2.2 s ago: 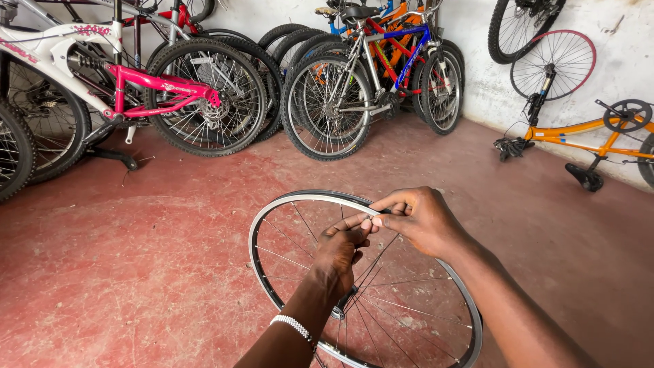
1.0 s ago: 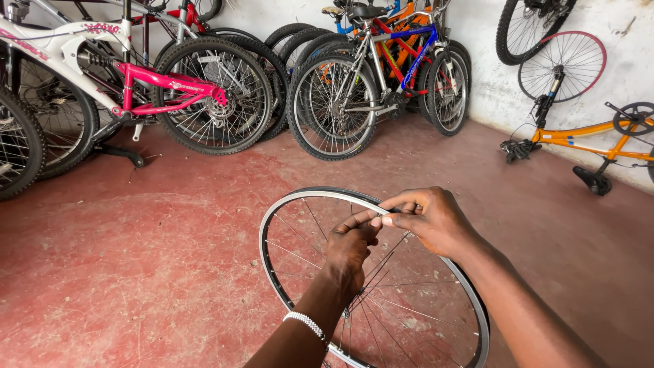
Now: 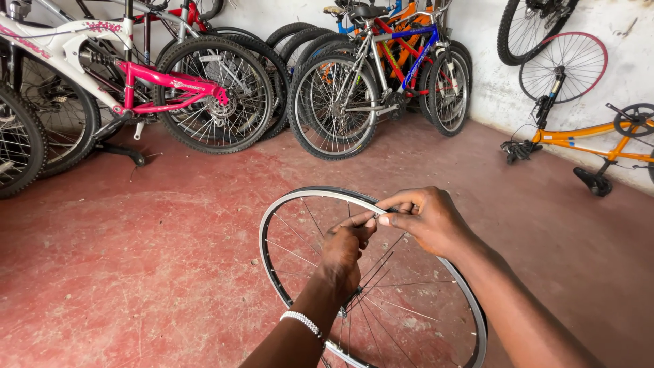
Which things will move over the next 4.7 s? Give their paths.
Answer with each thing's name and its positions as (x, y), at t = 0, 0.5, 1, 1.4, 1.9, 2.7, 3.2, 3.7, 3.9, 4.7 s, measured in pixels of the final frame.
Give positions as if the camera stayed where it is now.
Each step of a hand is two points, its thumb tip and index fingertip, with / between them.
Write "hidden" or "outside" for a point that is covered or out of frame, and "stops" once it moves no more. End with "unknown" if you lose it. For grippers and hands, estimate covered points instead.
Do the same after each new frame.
silver and black spoked bicycle wheel without tire: (372, 285) (371, 284) (365, 281) (369, 283) (355, 280) (349, 284) (343, 275) (350, 283) (346, 281) (345, 278)
left hand: (374, 224)/(374, 215) (375, 223)/(376, 215) (372, 221)/(367, 219) (367, 216)/(370, 216) (359, 216)/(361, 216) (363, 226)/(353, 225) (364, 225)/(364, 227) (362, 233)/(353, 233) (350, 232)/(349, 232) (351, 228)/(337, 227)
right hand: (387, 224)/(379, 211) (387, 224)/(380, 209) (382, 225)/(375, 211) (376, 208)/(373, 205) (371, 224)/(367, 205) (373, 232)/(361, 211) (382, 233)/(371, 210) (376, 236)/(365, 217) (371, 238)/(358, 216) (369, 232)/(359, 211)

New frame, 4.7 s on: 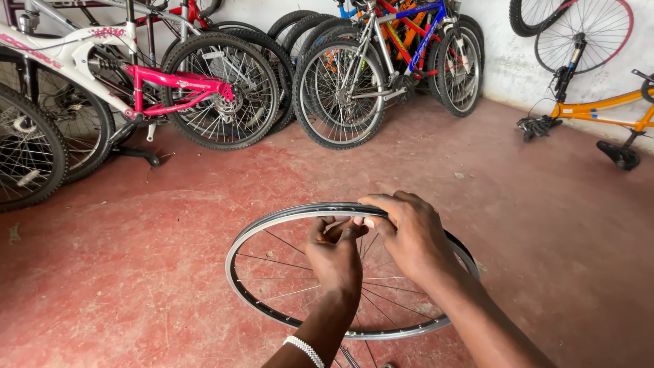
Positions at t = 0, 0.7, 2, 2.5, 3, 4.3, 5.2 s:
left hand: (357, 221)/(342, 220) (360, 217)/(360, 214) (365, 211)/(364, 211) (361, 209)/(358, 207) (362, 210)/(359, 210) (357, 210)/(365, 210) (353, 205)/(360, 206)
right hand: (374, 224)/(363, 203) (377, 216)/(366, 196) (379, 216)/(366, 197) (379, 214)/(367, 195) (379, 212)/(365, 193) stops

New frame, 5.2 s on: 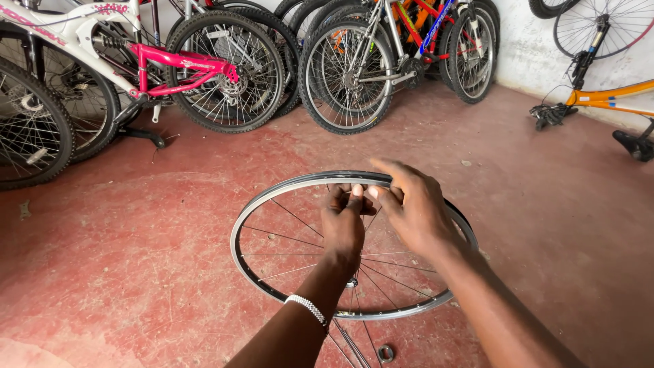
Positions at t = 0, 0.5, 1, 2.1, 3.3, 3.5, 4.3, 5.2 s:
silver and black spoked bicycle wheel without tire: (354, 246) (365, 250) (369, 251) (336, 245) (343, 246) (354, 247) (360, 249) (346, 250)
left hand: (357, 186)/(363, 186) (374, 186)/(370, 185) (382, 183)/(377, 191) (345, 174)/(345, 183) (319, 174)/(323, 179) (318, 178)/(324, 182) (373, 169)/(383, 189) (362, 165)/(365, 177)
right hand: (377, 190)/(370, 166) (378, 259)/(378, 262) (363, 278)/(367, 277) (361, 240)/(362, 245) (394, 157)/(371, 185) (389, 157)/(371, 182) (384, 166)/(376, 189) (402, 167)/(388, 184)

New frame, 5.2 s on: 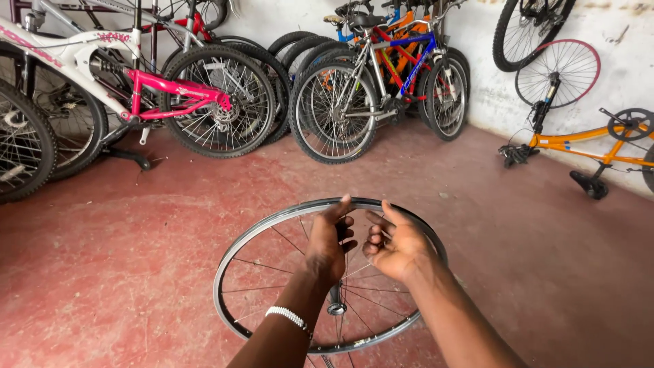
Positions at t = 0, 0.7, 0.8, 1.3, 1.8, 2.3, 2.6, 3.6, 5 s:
silver and black spoked bicycle wheel without tire: (331, 276) (333, 276) (334, 276) (340, 276) (342, 281) stops
left hand: (349, 197)/(351, 207) (343, 200)/(355, 210) (344, 198)/(354, 208) (350, 198)/(361, 207) (361, 203)/(366, 203) (380, 208)/(379, 205) (383, 207)/(377, 205) (360, 200)/(377, 208) (380, 213)/(383, 229)
right hand: (386, 199)/(372, 214) (386, 233)/(371, 240) (381, 227)/(374, 234) (380, 223)/(378, 219) (379, 202)/(382, 202) (385, 202)/(389, 208) (384, 201)/(388, 211) (387, 210)/(393, 216) (398, 215)/(406, 211)

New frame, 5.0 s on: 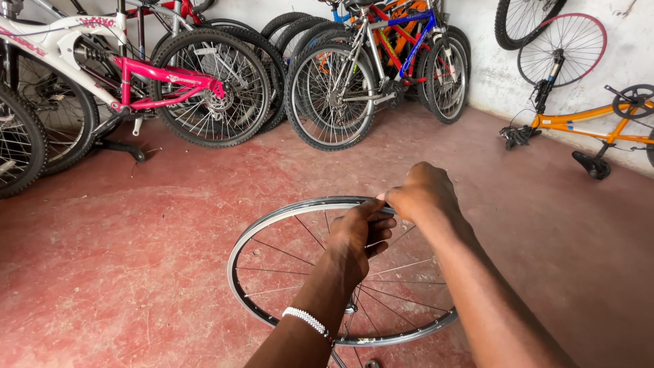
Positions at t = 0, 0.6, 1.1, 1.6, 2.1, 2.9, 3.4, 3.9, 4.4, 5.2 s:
left hand: (383, 199)/(387, 215) (373, 186)/(378, 210) (367, 207)/(367, 204) (366, 209)/(368, 202) (367, 209)/(369, 201) (366, 209)/(369, 203) (367, 207)/(368, 202) (366, 208)/(368, 203) (365, 208)/(367, 202) (371, 207)/(366, 205)
right hand: (402, 200)/(410, 196) (397, 204)/(393, 199) (384, 207)/(375, 200) stops

